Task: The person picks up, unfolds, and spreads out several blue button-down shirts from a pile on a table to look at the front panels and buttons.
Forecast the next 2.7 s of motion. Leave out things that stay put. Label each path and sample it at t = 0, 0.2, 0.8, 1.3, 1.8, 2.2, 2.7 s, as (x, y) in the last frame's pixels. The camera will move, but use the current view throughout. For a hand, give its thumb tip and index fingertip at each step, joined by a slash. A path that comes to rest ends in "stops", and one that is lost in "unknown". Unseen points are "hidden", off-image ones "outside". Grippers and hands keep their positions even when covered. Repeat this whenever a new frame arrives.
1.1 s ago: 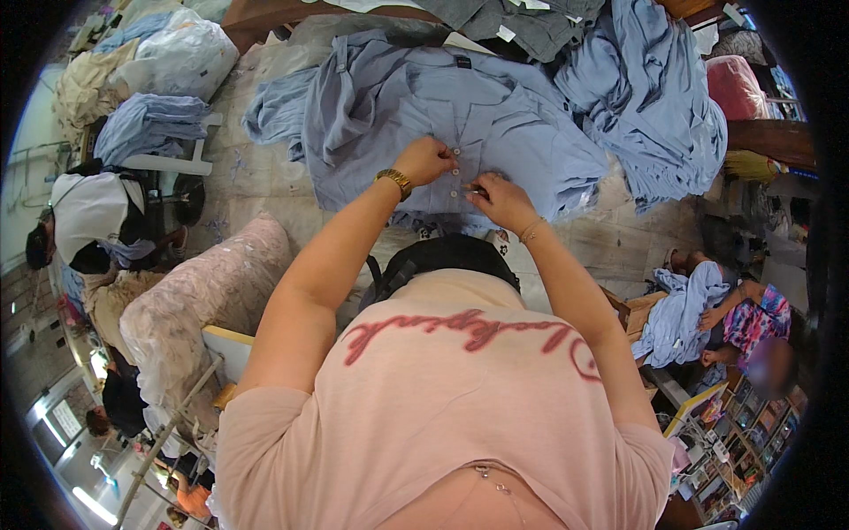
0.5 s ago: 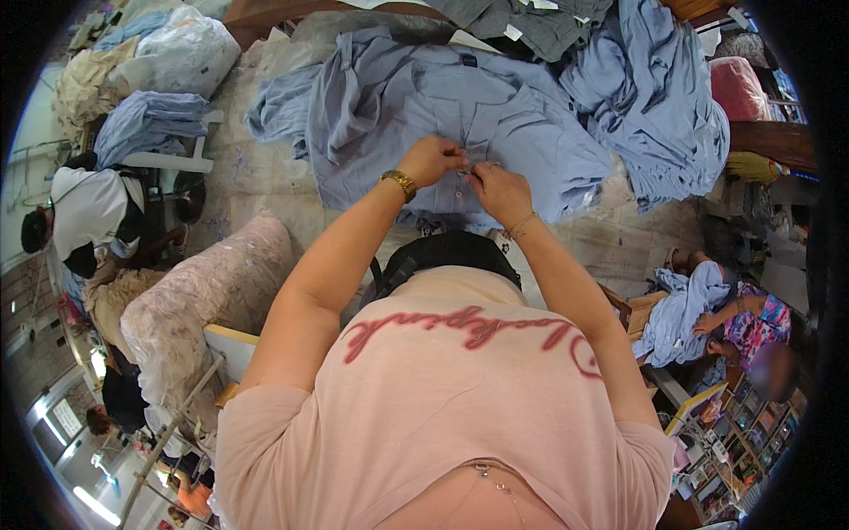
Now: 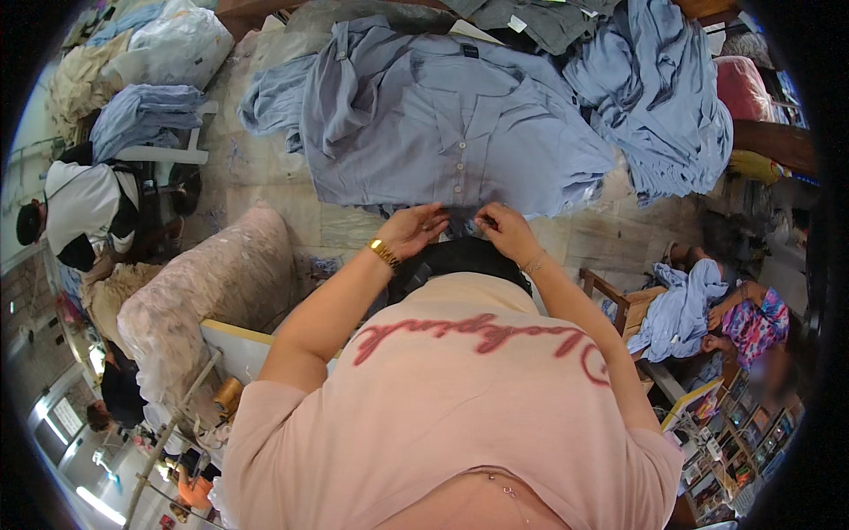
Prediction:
left hand: (434, 201)/(438, 207) (450, 195)/(450, 201) (458, 198)/(459, 201) (457, 196)/(462, 197) (455, 198)/(459, 201) (452, 157)/(456, 150) (447, 138)/(451, 135)
right hand: (481, 222)/(482, 218) (483, 206)/(481, 198) (472, 196)/(477, 194) (487, 200)/(496, 190) (480, 195)/(485, 190) (486, 163)/(493, 156) (474, 159)/(481, 149)

